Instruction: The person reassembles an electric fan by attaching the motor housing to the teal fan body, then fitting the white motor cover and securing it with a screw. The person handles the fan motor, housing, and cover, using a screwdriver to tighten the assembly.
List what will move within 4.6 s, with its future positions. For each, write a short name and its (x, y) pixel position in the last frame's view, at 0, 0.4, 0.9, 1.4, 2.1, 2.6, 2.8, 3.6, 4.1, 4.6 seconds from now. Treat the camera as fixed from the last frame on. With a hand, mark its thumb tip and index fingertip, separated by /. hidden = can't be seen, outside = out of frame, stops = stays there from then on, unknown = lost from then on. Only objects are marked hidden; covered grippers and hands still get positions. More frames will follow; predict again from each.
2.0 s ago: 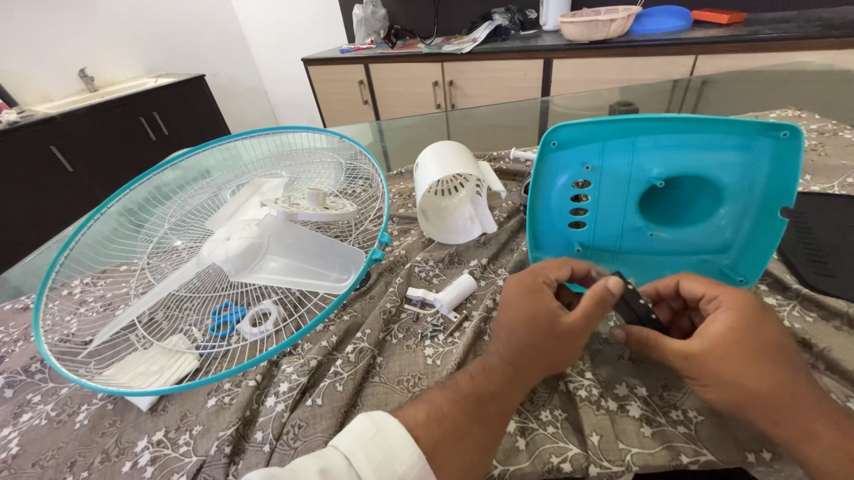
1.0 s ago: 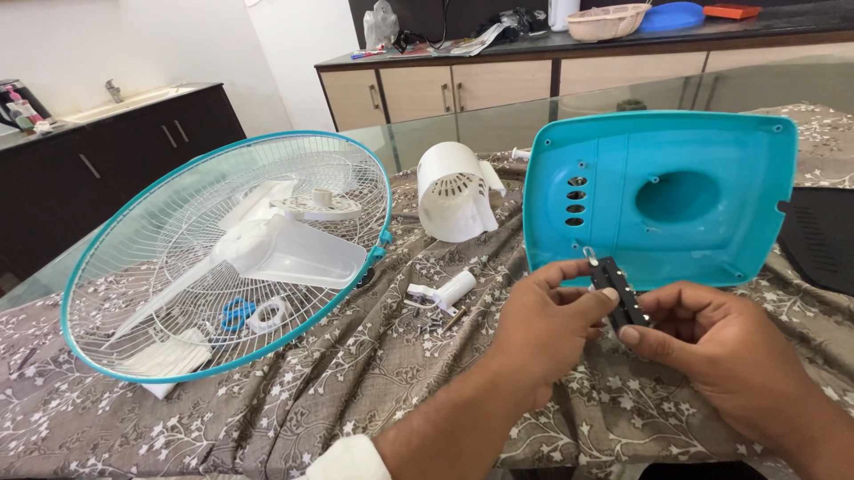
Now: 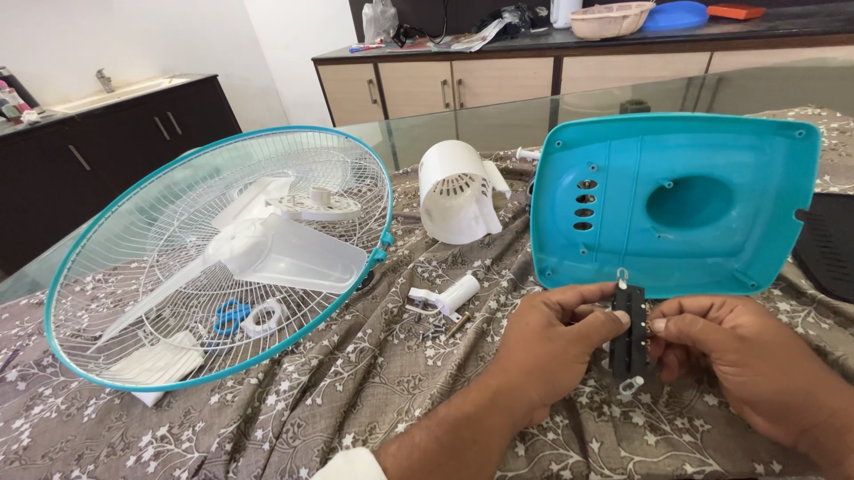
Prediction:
black push-button switch block: (628, 332) (630, 337) (627, 334) (629, 334) (628, 329) (553, 286) (476, 281) (393, 340) stops
left hand: (623, 320)/(620, 292) (625, 322)/(629, 298) (620, 320)/(626, 296) (621, 321)/(628, 299) (620, 321)/(619, 293) (528, 278)/(547, 254) (471, 262)/(478, 236) (405, 354)/(388, 316) (549, 359)/(537, 333) (607, 376)/(603, 339)
right hand: (664, 322)/(651, 335) (661, 323)/(654, 339) (667, 329)/(654, 339) (659, 343)/(662, 356) (659, 347)/(660, 352) (663, 345)/(656, 343) (662, 341)/(659, 345) (670, 338)/(658, 334) (666, 320)/(683, 309) (782, 310)/(800, 301)

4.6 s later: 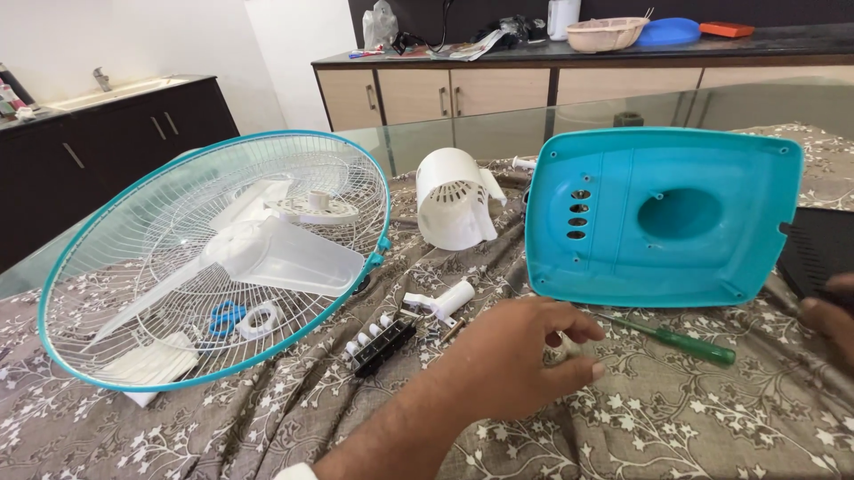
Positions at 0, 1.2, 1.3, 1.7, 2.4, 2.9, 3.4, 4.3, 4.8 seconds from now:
teal fan base with neck: (662, 216) (670, 216) (665, 214) (710, 222) (742, 216) (770, 196) (749, 208) (717, 221) (672, 189)
left hand: (598, 375)/(595, 340) (561, 274)/(511, 243) (568, 287)/(543, 241) (604, 344)/(578, 267) (648, 404)/(639, 323) (638, 397)/(614, 316) (630, 392)/(609, 316) (641, 379)/(602, 270) (594, 269)/(526, 216)
right hand: (769, 319)/(786, 310) (715, 288)/(795, 242) (715, 289)/(792, 246) (756, 279)/(778, 273) (643, 292)/(680, 277) (751, 260)/(760, 251) (708, 292)/(710, 275) (704, 301)/(722, 292) (713, 280)/(792, 241)

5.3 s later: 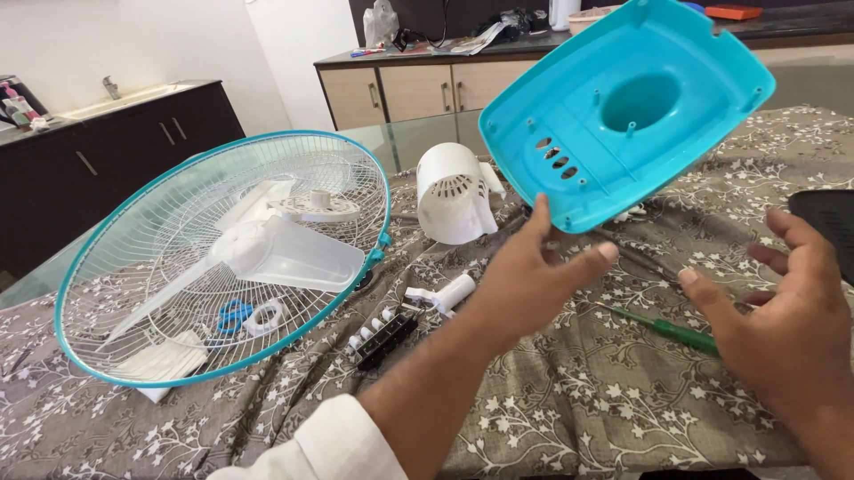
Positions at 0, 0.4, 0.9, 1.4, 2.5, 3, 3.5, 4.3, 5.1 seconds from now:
teal fan base with neck: (624, 113) (601, 158) (648, 158) (744, 178) (798, 188) (794, 210) (791, 213) (784, 208) outside
left hand: (612, 250)/(536, 207) (641, 349)/(571, 259) (640, 373)/(618, 272) (673, 425)/(691, 332) (633, 353)/(617, 314) (632, 357)/(618, 315) (632, 356)/(619, 315) (630, 355)/(616, 317) (660, 249)/(668, 197)
right hand: (687, 277)/(787, 216) (672, 293)/(769, 222) (657, 300)/(732, 231) (703, 275)/(753, 270) (749, 258)/(781, 252) (738, 248)/(790, 235) (787, 279)/(832, 266) (753, 206)/(737, 219) (829, 208)/(787, 208)

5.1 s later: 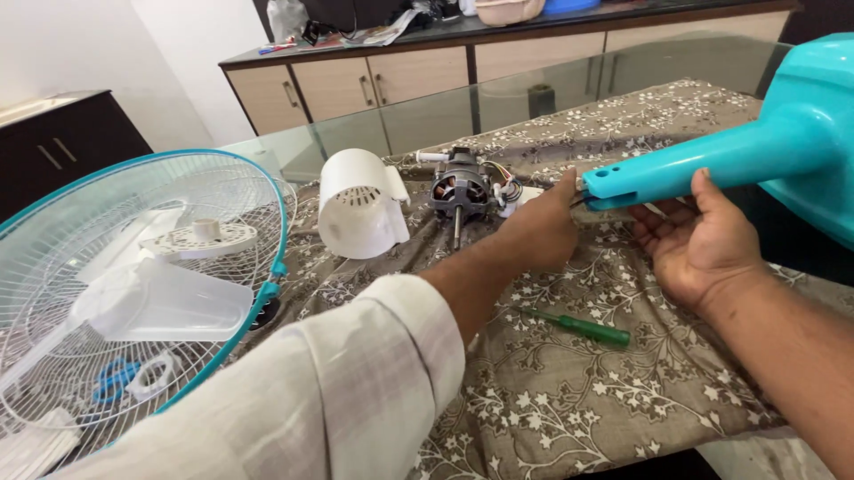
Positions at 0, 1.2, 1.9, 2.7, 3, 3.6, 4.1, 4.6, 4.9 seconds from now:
teal fan base with neck: (761, 149) (746, 157) (756, 154) (746, 148) (742, 148) (742, 149) (738, 150) (734, 151) (742, 148)
fan motor with white bracket: (463, 188) (463, 188) (446, 188) stops
left hand: (561, 229)/(563, 174) (565, 227)/(584, 228) (538, 215)/(540, 219) (539, 221)/(552, 220) (537, 224)/(541, 224) (513, 193)/(518, 197) (509, 192)/(520, 199) (529, 205)/(537, 212) (529, 210)/(534, 214)
right hand: (702, 171)/(669, 173) (645, 188)/(641, 189) (643, 187)/(639, 192) (626, 195)/(624, 195) (621, 199)/(618, 204) (622, 195)/(620, 196) (628, 188)/(626, 193) (623, 191)/(624, 193) (618, 193)/(623, 198)

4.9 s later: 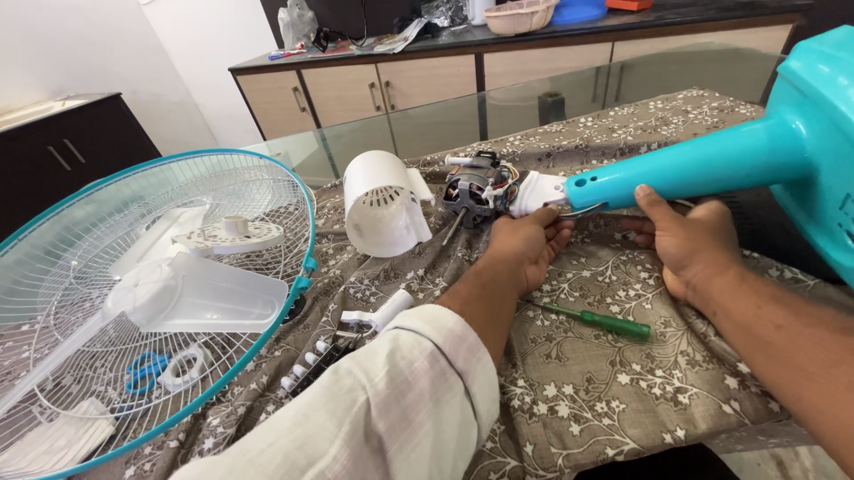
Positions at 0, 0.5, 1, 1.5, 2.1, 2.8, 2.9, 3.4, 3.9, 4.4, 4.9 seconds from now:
teal fan base with neck: (761, 151) (742, 150) (727, 155) (725, 154) (729, 155) (695, 162) (694, 161) (709, 159) (711, 157) (697, 159) (698, 154)
fan motor with white bracket: (475, 188) (471, 191) (470, 189) (472, 191) (476, 190) (471, 193) (471, 193) (469, 187) (483, 205) (478, 238) (473, 222)
left hand: (552, 209)/(557, 213) (549, 201)/(545, 200) (527, 190)/(540, 203) (535, 195)/(542, 206) (540, 193)/(556, 206) (465, 205)/(451, 210) (460, 216)/(448, 230) (472, 196)/(478, 232) (488, 217)/(487, 246) (496, 257)/(505, 290) (491, 238)/(502, 269)
right hand: (641, 193)/(644, 198) (619, 175)/(624, 181) (609, 185)/(615, 183) (608, 186)/(627, 194) (611, 185)/(623, 196) (614, 182)/(617, 192) (614, 184)/(623, 193) (612, 184)/(615, 195) (648, 168)/(656, 182) (631, 173)/(630, 178) (587, 184)/(588, 198)

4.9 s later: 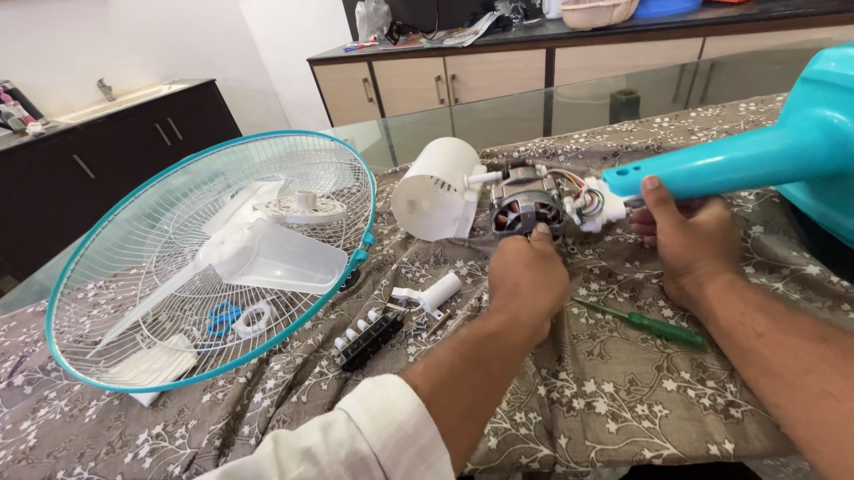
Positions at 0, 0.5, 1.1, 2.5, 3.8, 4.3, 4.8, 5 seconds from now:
teal fan base with neck: (779, 153) (696, 182) stops
fan motor with white bracket: (527, 209) (542, 198) (543, 221) (521, 231) stops
left hand: (543, 226)/(552, 259) (557, 220)/(563, 252) (560, 238)/(567, 267) (544, 266)/(556, 277) (431, 334)/(428, 323) (441, 319)/(431, 306) (436, 205)/(419, 219) (434, 178)/(422, 198)
right hand: (650, 181)/(650, 196) (581, 265)/(580, 243) (593, 256)/(603, 264) (668, 256)/(677, 261) (515, 309)/(533, 319) (531, 296)/(539, 311) (501, 278)/(543, 282) (511, 273)/(540, 277)

